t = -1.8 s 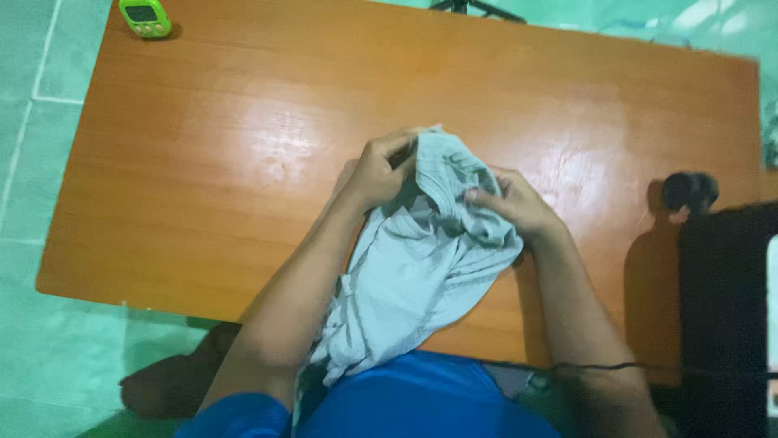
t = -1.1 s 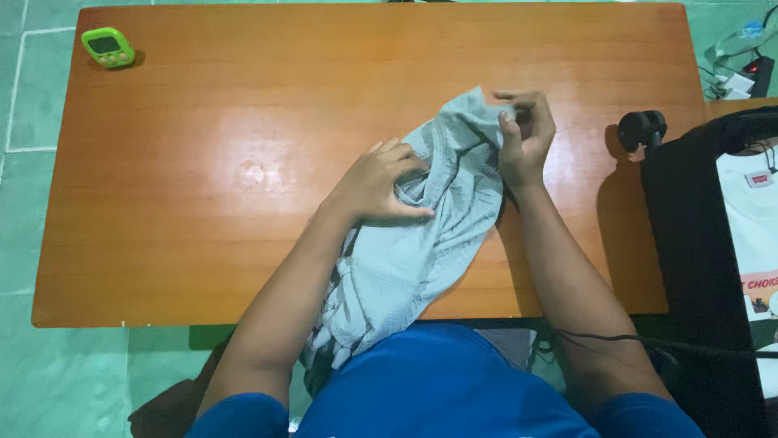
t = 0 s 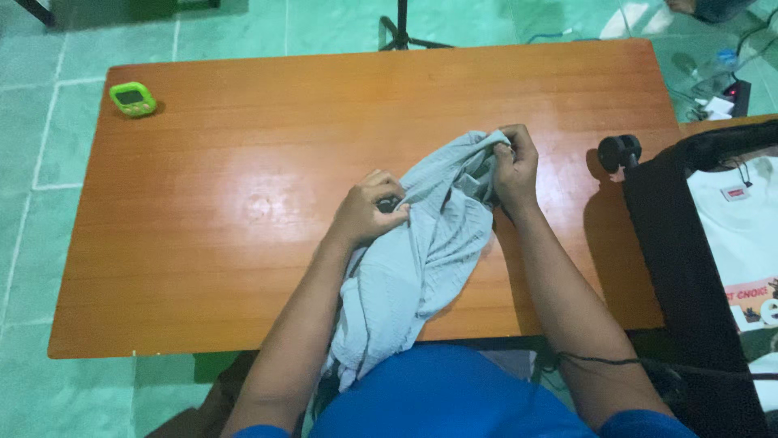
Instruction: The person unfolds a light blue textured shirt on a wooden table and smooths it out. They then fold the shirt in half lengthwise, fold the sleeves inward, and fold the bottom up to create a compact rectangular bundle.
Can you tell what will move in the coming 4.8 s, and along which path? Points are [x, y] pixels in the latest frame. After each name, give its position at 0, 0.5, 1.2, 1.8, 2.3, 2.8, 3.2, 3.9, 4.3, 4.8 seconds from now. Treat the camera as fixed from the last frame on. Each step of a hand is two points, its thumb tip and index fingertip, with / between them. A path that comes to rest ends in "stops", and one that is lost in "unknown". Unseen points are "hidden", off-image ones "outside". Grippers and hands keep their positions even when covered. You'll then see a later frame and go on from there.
light blue textured shirt: [417, 255] [415, 251] [408, 252] [403, 259] [402, 264] [402, 265] [392, 250] [406, 245] [411, 246] [392, 241]
left hand: [407, 210]/[400, 198] [407, 207]/[402, 200] [406, 211]/[404, 200] [402, 212]/[399, 206] [399, 208]/[398, 206] [392, 203]/[391, 205] [342, 150]/[349, 151] [340, 152]/[355, 133] [354, 164]/[359, 142] [332, 160]/[320, 118]
right hand: [499, 144]/[495, 140] [497, 147]/[494, 145] [496, 151]/[493, 147] [490, 152]/[487, 148] [488, 152]/[483, 149] [487, 151]/[483, 150] [466, 163]/[475, 158] [513, 141]/[507, 141] [512, 163]/[506, 146] [507, 151]/[500, 136]

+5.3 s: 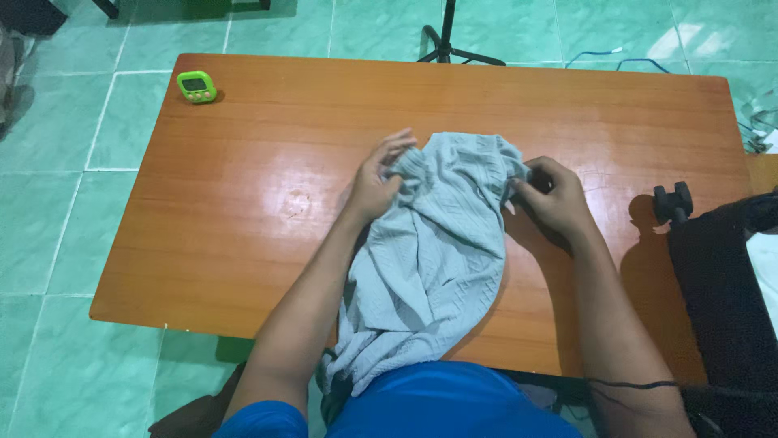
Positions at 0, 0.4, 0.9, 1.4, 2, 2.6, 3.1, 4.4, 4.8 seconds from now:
light blue textured shirt: [425, 253] [437, 249] [438, 250] [444, 239] [418, 232] [408, 228] [431, 245] [447, 248] [450, 172]
left hand: [393, 180]/[412, 143] [379, 164]/[385, 135] [394, 164]/[370, 175] [373, 146]/[374, 143] [325, 126]/[352, 120] [331, 152]/[326, 106] [433, 181]/[447, 140] [320, 233]/[352, 214] [266, 132]/[300, 120]
right hand: [517, 185]/[519, 179] [573, 163]/[576, 168] [546, 170]/[542, 163] [598, 140]/[594, 130] [545, 181]/[545, 154] [534, 172]/[543, 164] [506, 187]/[483, 195] [643, 200]/[612, 187] [651, 140]/[620, 127]

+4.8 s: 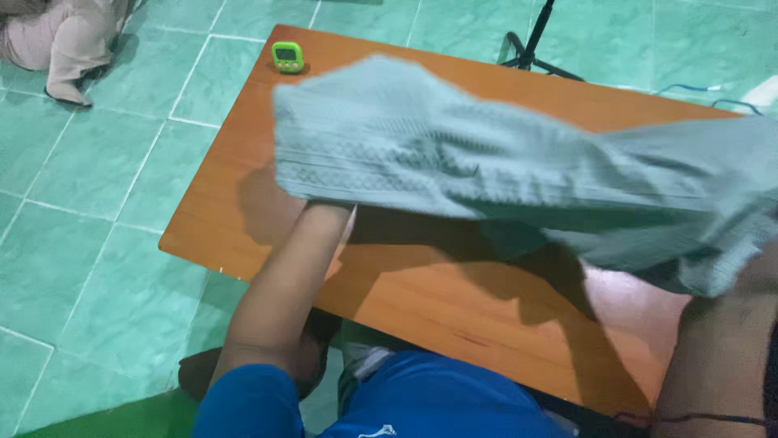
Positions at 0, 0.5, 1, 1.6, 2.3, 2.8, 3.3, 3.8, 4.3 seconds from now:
light blue textured shirt: [523, 176] [530, 216] [523, 214] [523, 229] [514, 234] [515, 247] [510, 246] [509, 248] [510, 241]
left hand: [351, 101]/[383, 96] [332, 175]/[369, 181] [337, 230]/[346, 219] [318, 262]/[328, 262] [415, 107]/[421, 82] [409, 116]/[405, 104] [392, 99]/[389, 101] [391, 113]/[400, 89] [394, 113]/[387, 72]
right hand: [757, 186]/[722, 166] [707, 273]/[686, 261] [708, 294]/[715, 269] [751, 371]/[755, 322] [640, 140]/[665, 112] [626, 168]/[649, 159] [648, 161]/[661, 169] [634, 162]/[660, 152] [702, 165]/[726, 151]

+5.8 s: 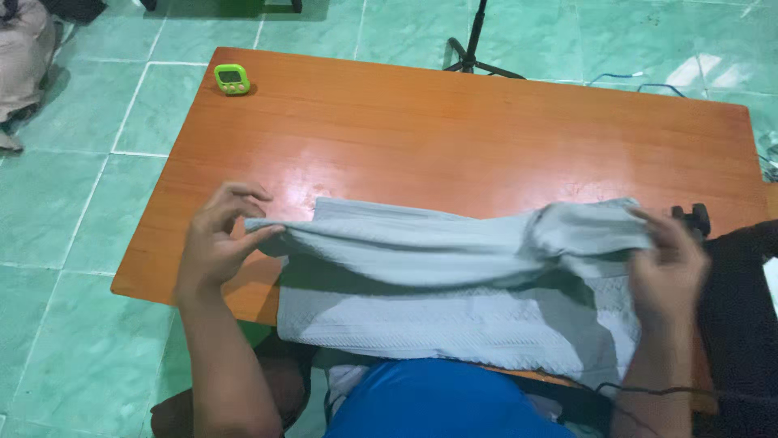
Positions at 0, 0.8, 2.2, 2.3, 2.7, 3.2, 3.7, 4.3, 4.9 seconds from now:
light blue textured shirt: [462, 280] [478, 274] [475, 243] [475, 242] [472, 247] [459, 258] [484, 188] [475, 202] [463, 217]
left hand: [284, 233]/[263, 225] [235, 141]/[249, 141] [312, 258]/[301, 252] [304, 253]/[294, 247] [288, 265]/[277, 246] [317, 133]/[317, 128] [377, 131]/[370, 103] [361, 239]/[352, 198] [347, 263]/[332, 220]
right hand: [638, 245]/[640, 213] [696, 147]/[708, 127] [620, 262]/[635, 249] [632, 264]/[644, 261] [623, 290]/[651, 291] [583, 158]/[607, 156] [585, 166]/[619, 130] [541, 274]/[562, 240] [625, 274]/[643, 279]

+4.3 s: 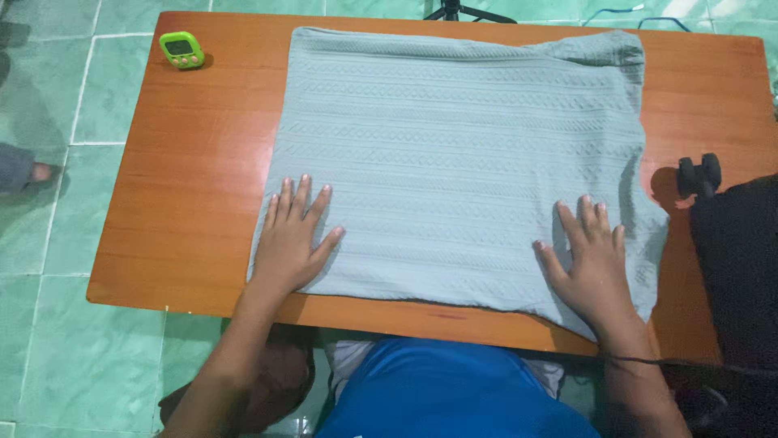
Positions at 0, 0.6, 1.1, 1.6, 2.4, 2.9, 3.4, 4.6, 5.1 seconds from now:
light blue textured shirt: [462, 176] [450, 194] [452, 192] [452, 198] [455, 184] [457, 198] [458, 180] [457, 198] [449, 188]
left hand: [341, 232]/[325, 186] [328, 258]/[307, 214] [323, 226]/[305, 197] [299, 87]/[295, 57] [282, 64]/[271, 45] [306, 84]/[297, 71] [271, 53]/[267, 32] [306, 71]/[303, 67] [329, 81]/[309, 54]
right hand: [540, 248]/[562, 208] [632, 237]/[651, 241] [668, 188]/[685, 187] [617, 82]/[637, 55] [632, 62]/[663, 6] [609, 71]/[624, 79] [691, 39]/[704, 23] [627, 47]/[634, 36] [557, 92]/[557, 67]

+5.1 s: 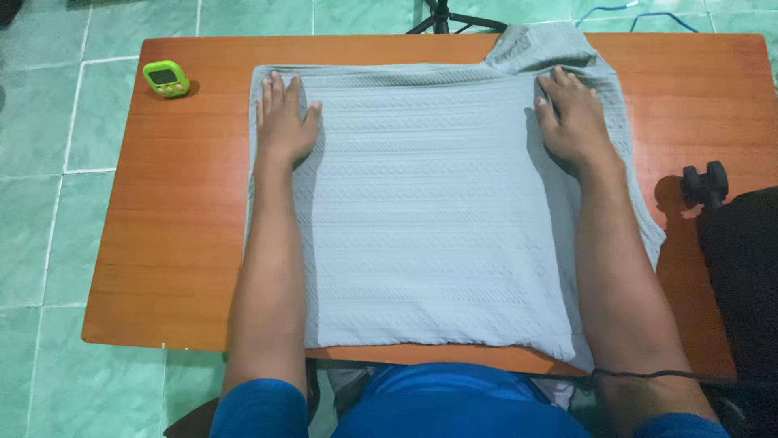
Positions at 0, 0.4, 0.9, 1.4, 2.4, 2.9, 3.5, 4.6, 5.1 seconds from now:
light blue textured shirt: [440, 204] [440, 198] [435, 197] [445, 202] [451, 198] [452, 197] [456, 197] [458, 190] [454, 198]
left hand: [313, 101]/[292, 76] [271, 81]/[278, 77] [337, 230]/[338, 219] [405, 293]/[403, 280] [559, 299]/[554, 282] [546, 283]/[554, 272] [561, 316]/[558, 286] [241, 300]/[270, 274] [224, 304]/[238, 290]
right hand: [544, 102]/[543, 77] [544, 94]/[544, 80] [616, 152]/[638, 135] [654, 171]/[683, 151] [616, 284]/[607, 267] [593, 259]/[614, 236] [607, 314]/[597, 293] [629, 330]/[623, 298] [629, 344]/[621, 324]

